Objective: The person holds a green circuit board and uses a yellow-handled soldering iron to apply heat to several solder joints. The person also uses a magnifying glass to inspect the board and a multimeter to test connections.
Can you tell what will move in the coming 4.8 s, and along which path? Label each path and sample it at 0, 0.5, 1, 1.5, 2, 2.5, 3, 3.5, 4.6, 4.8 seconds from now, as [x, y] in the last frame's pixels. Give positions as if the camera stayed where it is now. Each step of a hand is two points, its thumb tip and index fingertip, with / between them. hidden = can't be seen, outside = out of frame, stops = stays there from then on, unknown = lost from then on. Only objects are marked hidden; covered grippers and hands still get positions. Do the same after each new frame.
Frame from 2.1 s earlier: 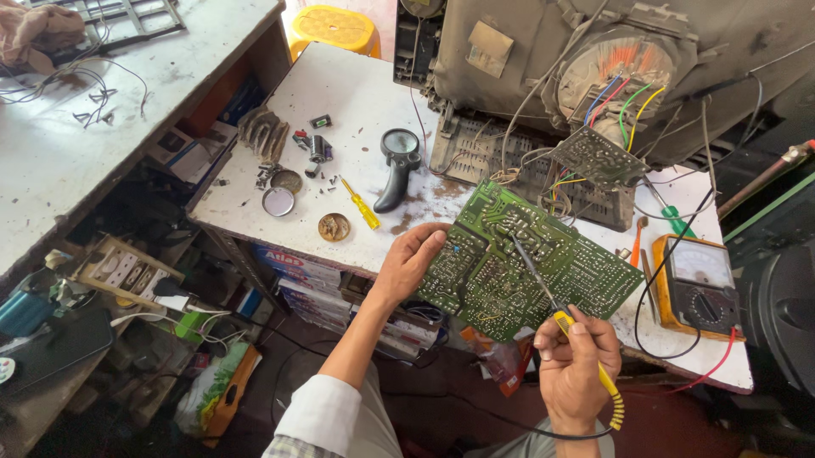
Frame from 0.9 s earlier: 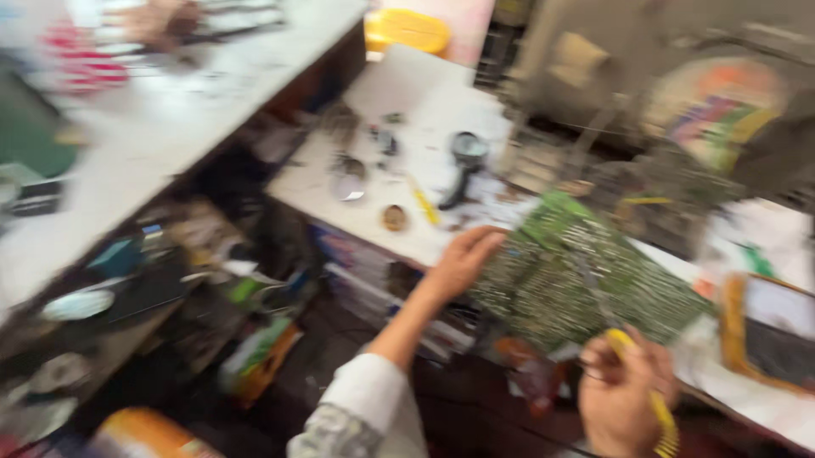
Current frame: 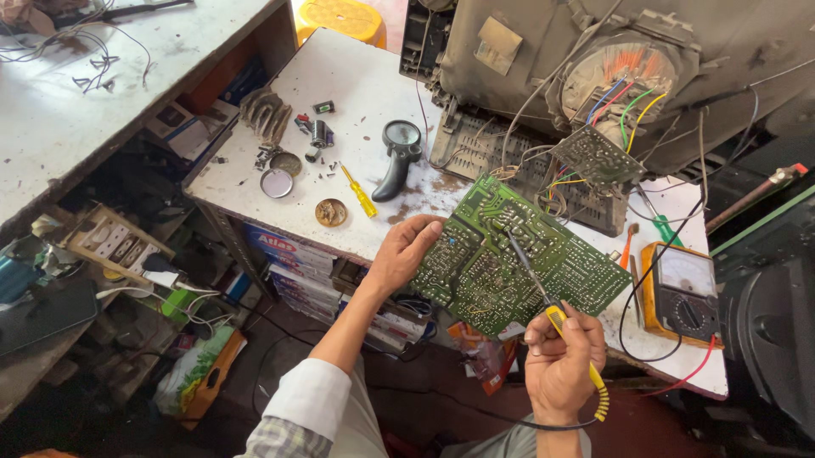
yellow-handled soldering iron: [555, 316] [555, 315] [561, 315] [557, 313] [683, 367] [690, 376] [668, 360] [665, 359] [584, 304] [580, 300]
left hand: [439, 227]/[449, 227] [439, 228]/[449, 227] [439, 227]/[448, 227] [438, 227]/[447, 227] [435, 227]/[446, 226] [421, 220]/[433, 217] [422, 220]/[434, 217] [421, 220]/[431, 216] [435, 231]/[441, 231] [435, 230]/[441, 231]
right hand: [573, 322]/[566, 311] [571, 322]/[564, 318] [578, 320]/[569, 313] [572, 319]/[566, 310] [714, 372]/[697, 394] [706, 374]/[700, 380] [677, 356]/[670, 364] [675, 353]/[667, 362] [603, 302]/[596, 298] [597, 298]/[590, 294]

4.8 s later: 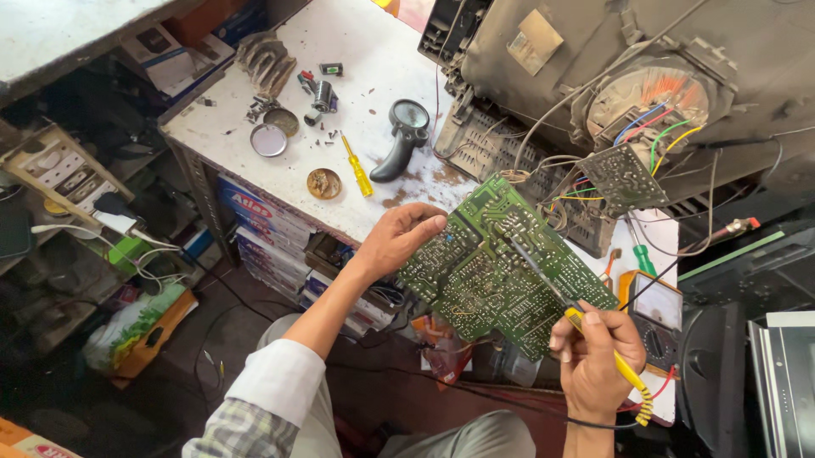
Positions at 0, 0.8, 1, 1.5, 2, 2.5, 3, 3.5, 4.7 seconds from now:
large green circuit board: [500, 267] [501, 267] [500, 267] [498, 267] [497, 269] [506, 268] [513, 268] [520, 269] [524, 270]
yellow-handled soldering iron: [574, 316] [588, 303] [591, 298] [589, 300] [590, 298] [613, 327] [644, 394] [634, 422] [615, 439]
left hand: [443, 222]/[445, 224] [442, 222]/[445, 222] [442, 223]/[443, 221] [440, 223]/[443, 223] [439, 224]/[442, 223] [443, 223]/[445, 222] [440, 212]/[451, 212] [362, 278]/[369, 279] [452, 311]/[463, 300]
right hand: [592, 316]/[585, 311] [609, 299]/[599, 303] [613, 293]/[600, 295] [611, 294]/[598, 296] [611, 294]/[598, 294] [635, 326]/[621, 331] [669, 406]/[649, 410] [653, 429]/[635, 435] [636, 450]/[613, 447]

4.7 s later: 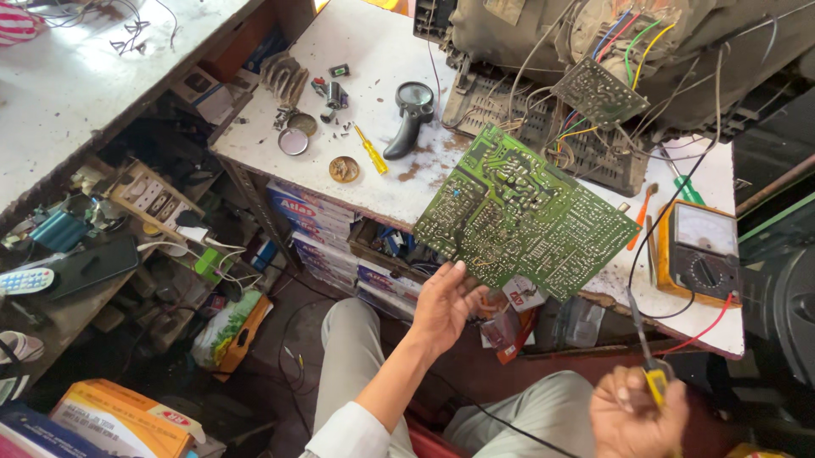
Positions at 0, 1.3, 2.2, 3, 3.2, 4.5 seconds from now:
yellow-handled soldering iron: [656, 379] [555, 305] [571, 309] [585, 328] [401, 233] [574, 320]
left hand: [459, 264]/[471, 255] [469, 253]/[478, 254] [478, 234]/[492, 234] [475, 217]/[495, 221] [473, 221]/[491, 224] [486, 228]/[500, 226]
right hand: [681, 389]/[654, 388] [505, 305]/[545, 305] [514, 306]/[558, 307] [596, 333]/[591, 318] [408, 245]/[412, 234] [590, 328]/[586, 324]

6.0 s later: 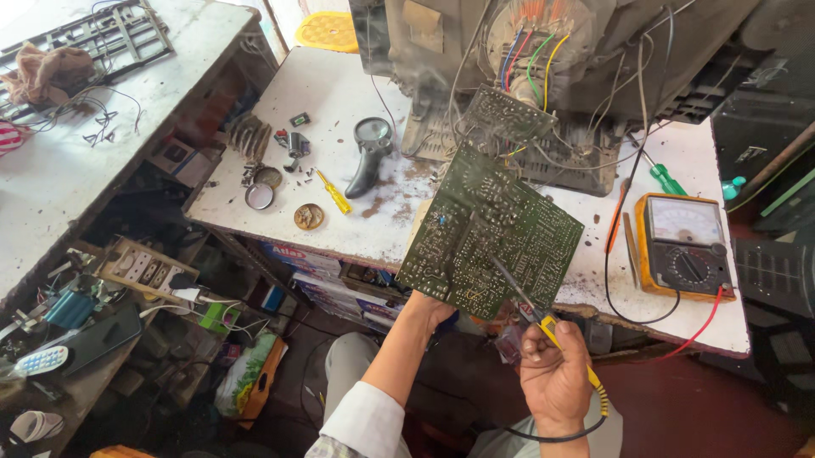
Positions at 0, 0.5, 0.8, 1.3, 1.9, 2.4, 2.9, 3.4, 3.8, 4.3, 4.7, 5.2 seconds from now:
yellow-handled soldering iron: [549, 324] [546, 326] [546, 326] [545, 327] [609, 366] [613, 371] [545, 326] [542, 328] stops
right hand: [564, 330]/[557, 328] [562, 329]/[558, 329] [562, 330]/[556, 330] [561, 330]/[555, 330] [625, 370]/[613, 363] [629, 377]/[617, 372] [562, 331]/[554, 329] [557, 331]/[551, 327] [548, 339]/[543, 329] [548, 338]/[545, 329] [556, 341]/[552, 334] [555, 339]/[550, 334]

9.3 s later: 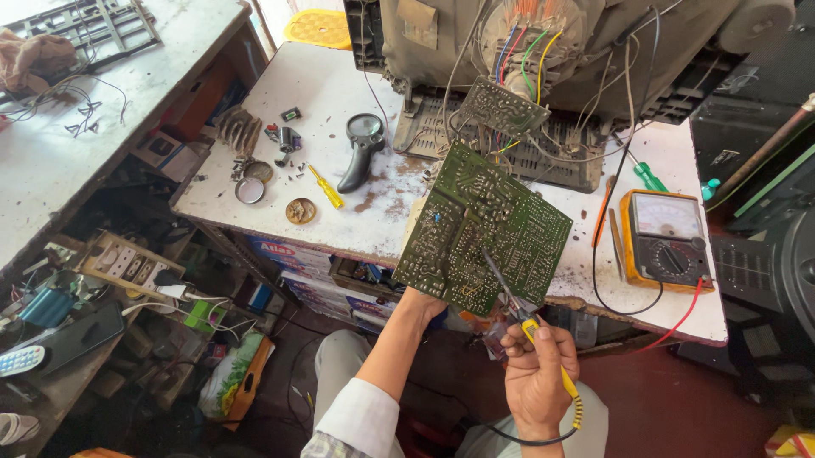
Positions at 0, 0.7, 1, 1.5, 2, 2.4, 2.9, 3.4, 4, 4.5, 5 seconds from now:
yellow-handled soldering iron: [530, 327] [530, 327] [528, 326] [528, 327] [532, 328] [531, 328] [590, 349] [539, 331] [529, 325] [515, 333] [515, 331]
right hand: [545, 333]/[539, 328] [546, 334]/[539, 327] [543, 332]/[536, 325] [544, 332]/[536, 326] [549, 334]/[541, 330] [547, 334]/[540, 329] [605, 353]/[590, 348] [555, 337]/[550, 331] [546, 330]/[537, 327] [527, 340]/[523, 329] [522, 342]/[524, 326]

